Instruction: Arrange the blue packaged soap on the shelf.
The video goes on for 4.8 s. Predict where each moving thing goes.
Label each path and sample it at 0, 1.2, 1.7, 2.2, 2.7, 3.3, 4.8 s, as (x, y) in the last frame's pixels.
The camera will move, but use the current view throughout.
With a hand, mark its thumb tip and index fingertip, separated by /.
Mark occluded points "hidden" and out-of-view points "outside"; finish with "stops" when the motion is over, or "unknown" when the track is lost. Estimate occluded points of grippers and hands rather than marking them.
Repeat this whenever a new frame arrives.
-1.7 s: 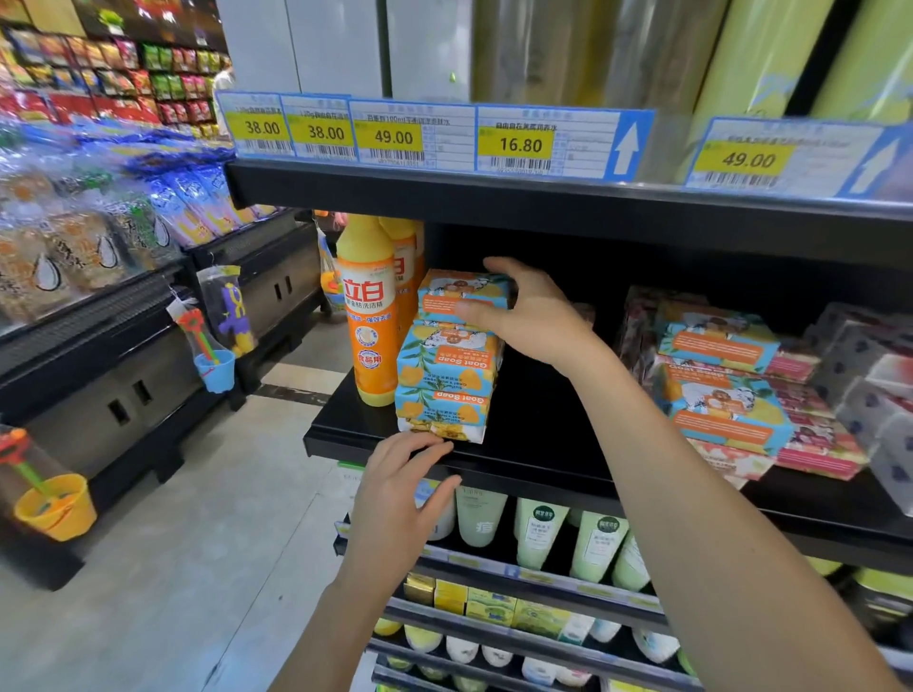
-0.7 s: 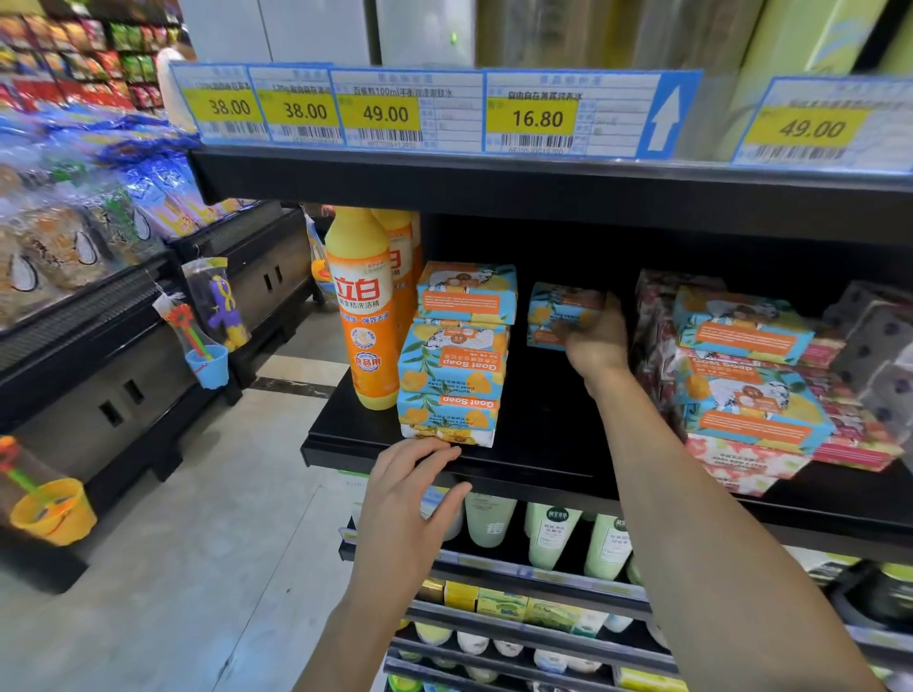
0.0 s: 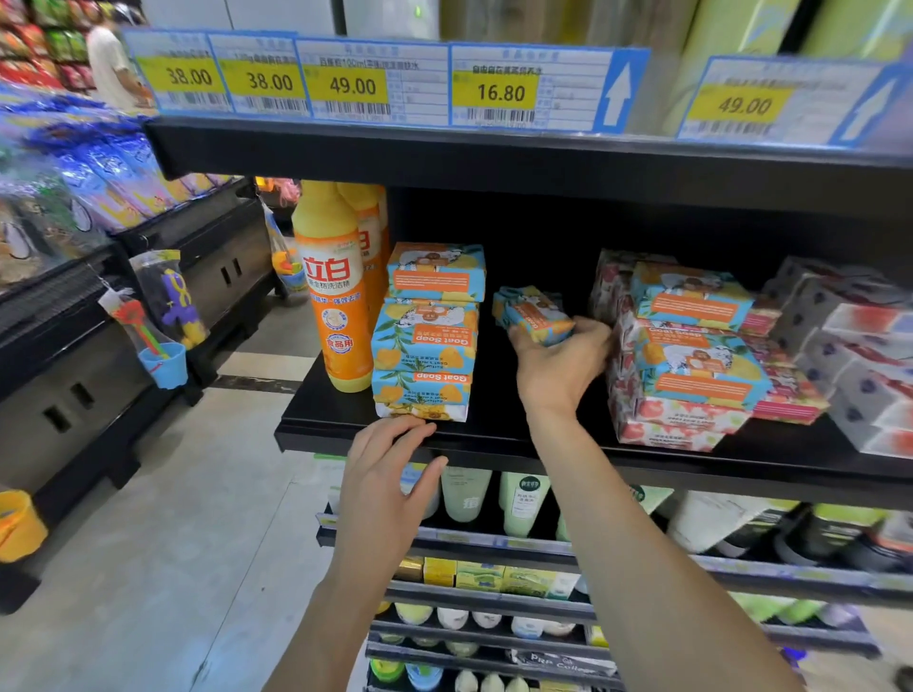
blue and orange soap box: (541, 318) (527, 457) (546, 455) (562, 454) (550, 444) (556, 450) (551, 456)
left hand: (439, 459)/(429, 427) (494, 458)/(501, 438) (513, 464)/(516, 430) (511, 449)/(534, 444) (515, 456)/(523, 439) (524, 466)/(509, 413) (522, 465)/(533, 442)
right hand: (511, 328)/(566, 323) (534, 508)/(576, 432) (577, 466)/(574, 438) (593, 486)/(592, 430) (596, 468)/(582, 428) (596, 468)/(580, 429) (598, 480)/(592, 433)

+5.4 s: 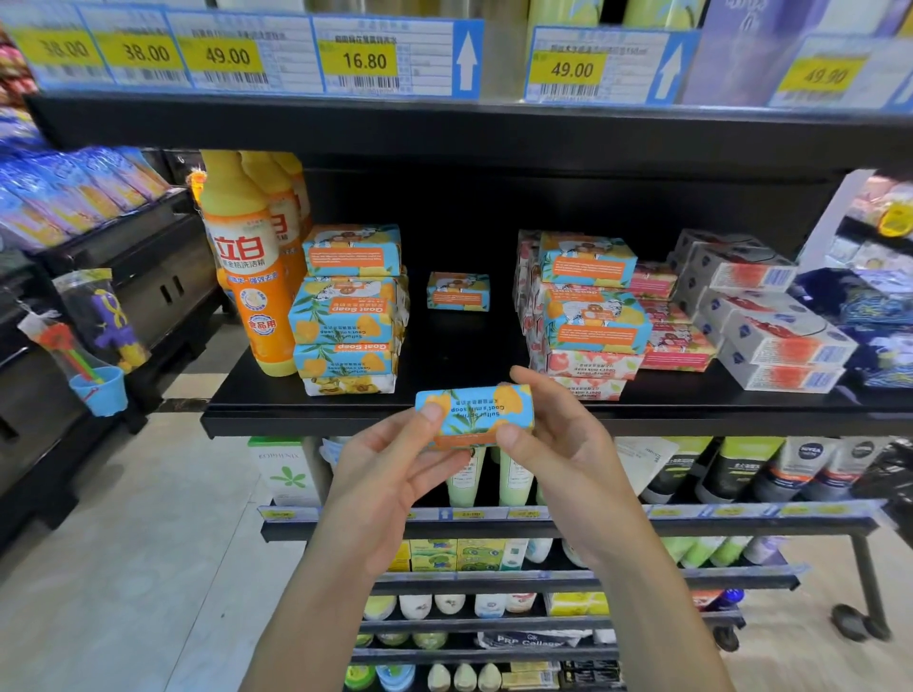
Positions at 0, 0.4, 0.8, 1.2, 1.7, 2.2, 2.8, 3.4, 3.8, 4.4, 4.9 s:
blue and orange soap box: (475, 414) (481, 420) (477, 420) (487, 408) (526, 358) (600, 280) (603, 288) stops
blue and orange soap box: (458, 291) (458, 291) (458, 291) (458, 291) (458, 291) (458, 291) (458, 291) (454, 290) (455, 293) (452, 316) (460, 360)
left hand: (435, 413)/(455, 411) (445, 420)/(441, 400) (434, 410)/(435, 384) (449, 408)/(453, 390) (488, 360)/(485, 333) (490, 425)/(474, 370) (465, 435)/(463, 392) (455, 434)/(455, 393) (460, 443)/(457, 397) (458, 437)/(455, 397) (456, 431)/(458, 386)
right hand: (496, 434)/(506, 381) (513, 413)/(500, 407) (498, 449)/(508, 391) (503, 448)/(515, 369) (498, 398)/(510, 309) (578, 310)/(587, 240) (486, 307)/(485, 266) (440, 299)/(469, 271) (447, 306)/(473, 281) (436, 333)/(473, 316) (461, 404)/(500, 343)

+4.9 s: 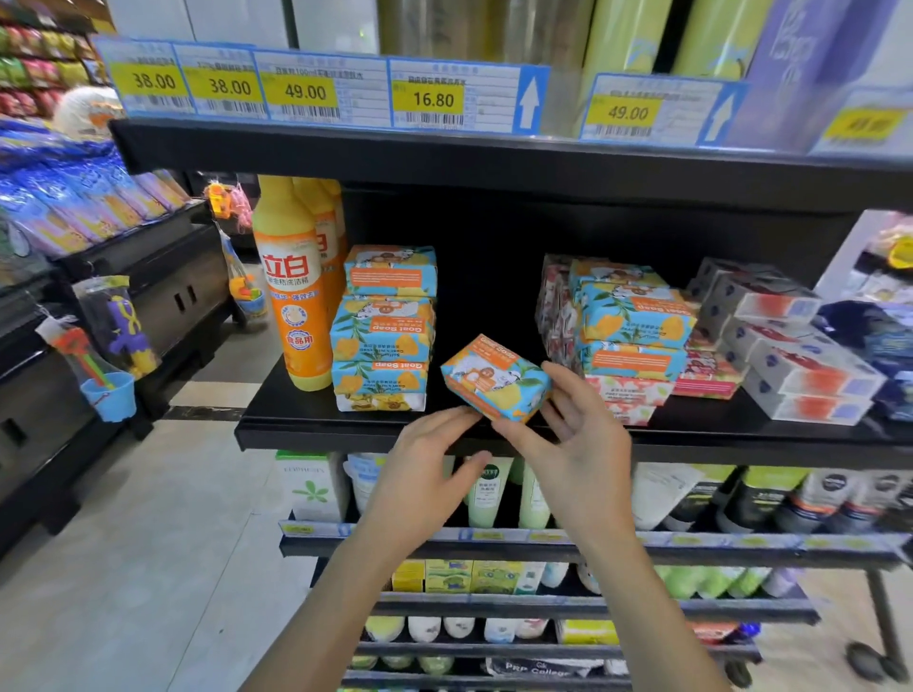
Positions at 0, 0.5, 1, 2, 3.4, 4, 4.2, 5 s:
blue and orange soap box: (495, 380) (499, 431) (497, 436) (488, 431) (488, 440) (494, 445) stops
left hand: (487, 450)/(489, 405) (457, 429)/(472, 417) (459, 441)/(465, 421) (445, 426)/(470, 425) (457, 442)/(465, 418) (460, 445)/(459, 404) (441, 422)/(475, 426) (472, 448)/(461, 413)
right hand: (496, 423)/(535, 364) (536, 482)/(545, 398) (530, 436)/(525, 407) (518, 461)/(524, 403) (516, 450)/(523, 401) (531, 451)/(522, 417) (531, 458)/(528, 410) (535, 434)/(511, 430)

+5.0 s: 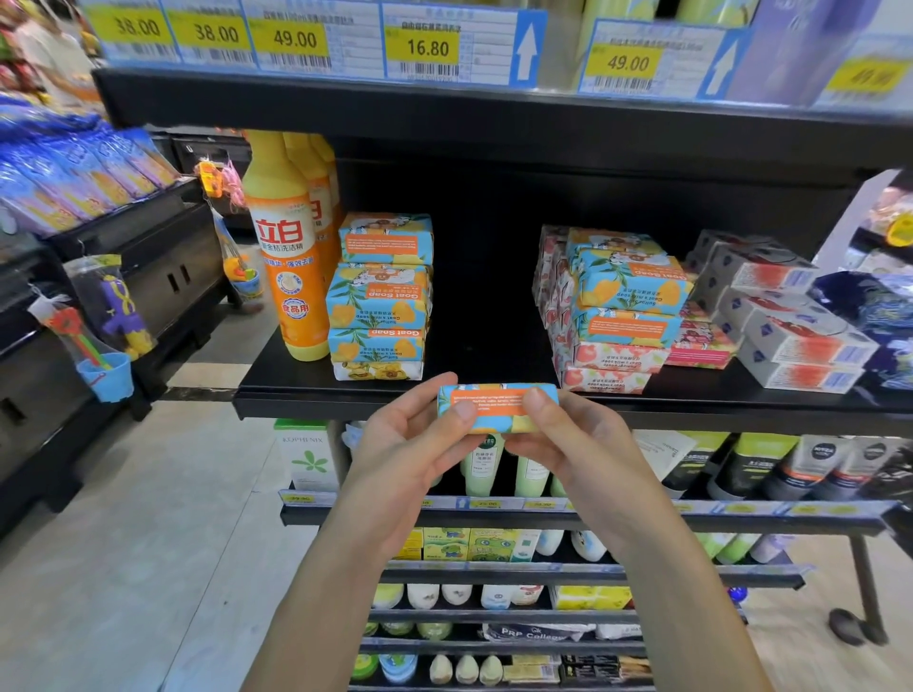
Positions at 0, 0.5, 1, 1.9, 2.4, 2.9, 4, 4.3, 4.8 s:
blue and orange soap box: (498, 408) (511, 407) (507, 407) (485, 359) (475, 351) (472, 329) (472, 265) stops
blue and orange soap box: (385, 237) (385, 237) (385, 237) (385, 237) (385, 237) (385, 237) (382, 233) (385, 233) (446, 246)
left hand: (469, 411)/(458, 380) (455, 388)/(476, 389) (470, 408)/(477, 391) (437, 435)/(427, 395) (440, 420)/(428, 387) (441, 419)/(428, 388) (441, 421)/(430, 389) (409, 392)/(403, 371) (372, 324)/(327, 280)
right hand: (532, 397)/(508, 396) (532, 435)/(533, 374) (509, 451)/(542, 349) (477, 386)/(495, 313) (472, 376)/(478, 328) (478, 350)/(478, 327) (385, 260)/(425, 203) (396, 256)/(429, 208) (455, 274)/(497, 240)

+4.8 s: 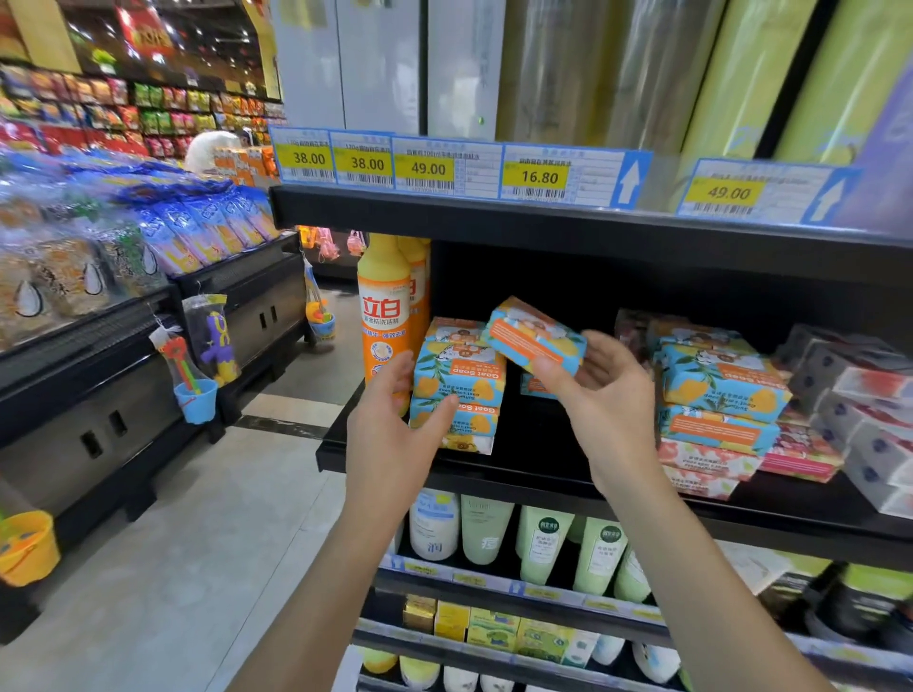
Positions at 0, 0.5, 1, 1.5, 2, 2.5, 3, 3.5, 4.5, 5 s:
blue and orange soap box: (534, 338) (551, 383) (565, 420) (550, 443) (549, 442) (552, 402) (552, 388) stops
blue and orange soap box: (458, 372) (466, 378) (454, 373) (445, 412) (459, 431) (466, 443) (483, 455) (543, 481) (557, 435) (558, 423)
left hand: (452, 400)/(416, 355) (471, 399)/(434, 353) (465, 398)/(425, 355) (450, 443)/(403, 386) (461, 465)/(419, 404) (467, 476)/(424, 413) (481, 493)/(440, 422) (534, 513)/(490, 434) (477, 497)/(468, 459) (476, 495)/(467, 457)
right hand: (536, 360)/(578, 329) (552, 412)/(594, 381) (566, 448)/(606, 418) (554, 460)/(600, 413) (542, 469)/(550, 436) (560, 417)/(556, 395) (554, 403)/(552, 383) (551, 516)/(565, 435) (551, 450)/(569, 414) (539, 414)/(562, 373)

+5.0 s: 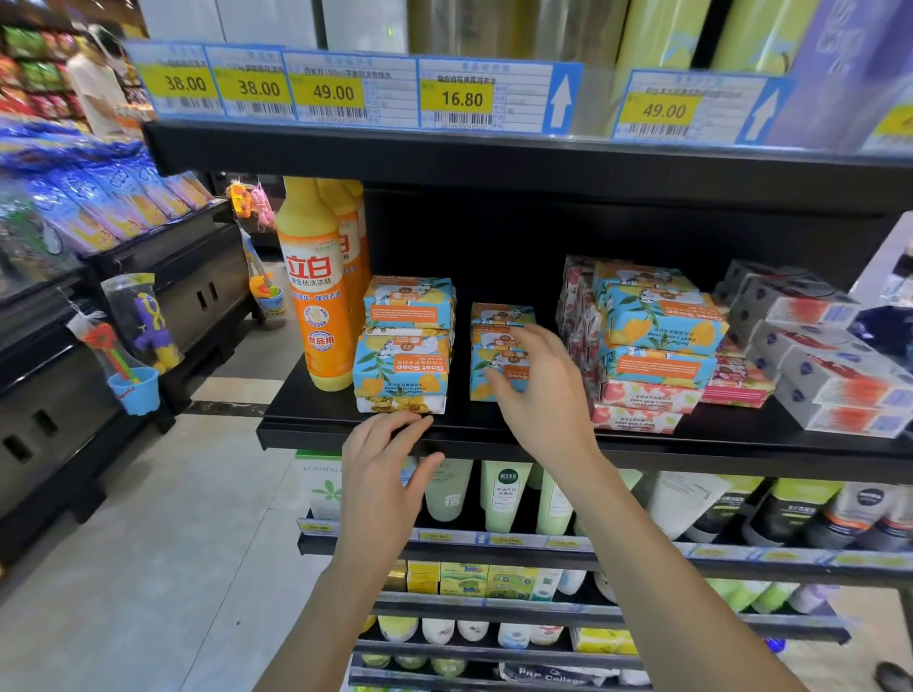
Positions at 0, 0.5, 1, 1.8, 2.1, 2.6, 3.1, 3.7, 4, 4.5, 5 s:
blue and orange soap box: (409, 301) (408, 299) (468, 315) (501, 321) (499, 303) (503, 302) stops
blue and orange soap box: (401, 364) (401, 364) (394, 364) (408, 371) (405, 372) (425, 381) (434, 382) (497, 394) (512, 341) (506, 327) (506, 321)
left hand: (434, 456)/(422, 419) (407, 440)/(401, 419) (409, 390)/(363, 340) (416, 399)/(374, 352) (416, 408)/(373, 357) (432, 424)/(388, 362) (444, 423)/(400, 362) (468, 427)/(447, 367) (464, 461)/(460, 418) (454, 456)/(461, 424) (457, 453)/(460, 425)
right hand: (491, 367)/(512, 325) (411, 318)/(445, 262) (471, 329)/(514, 291) (504, 333)/(546, 301) (507, 315)/(533, 298) (521, 306)/(535, 288) (468, 379)/(479, 326) (505, 425)/(530, 360) (512, 360)/(552, 319) (526, 341)/(540, 321) (515, 336)/(538, 307)

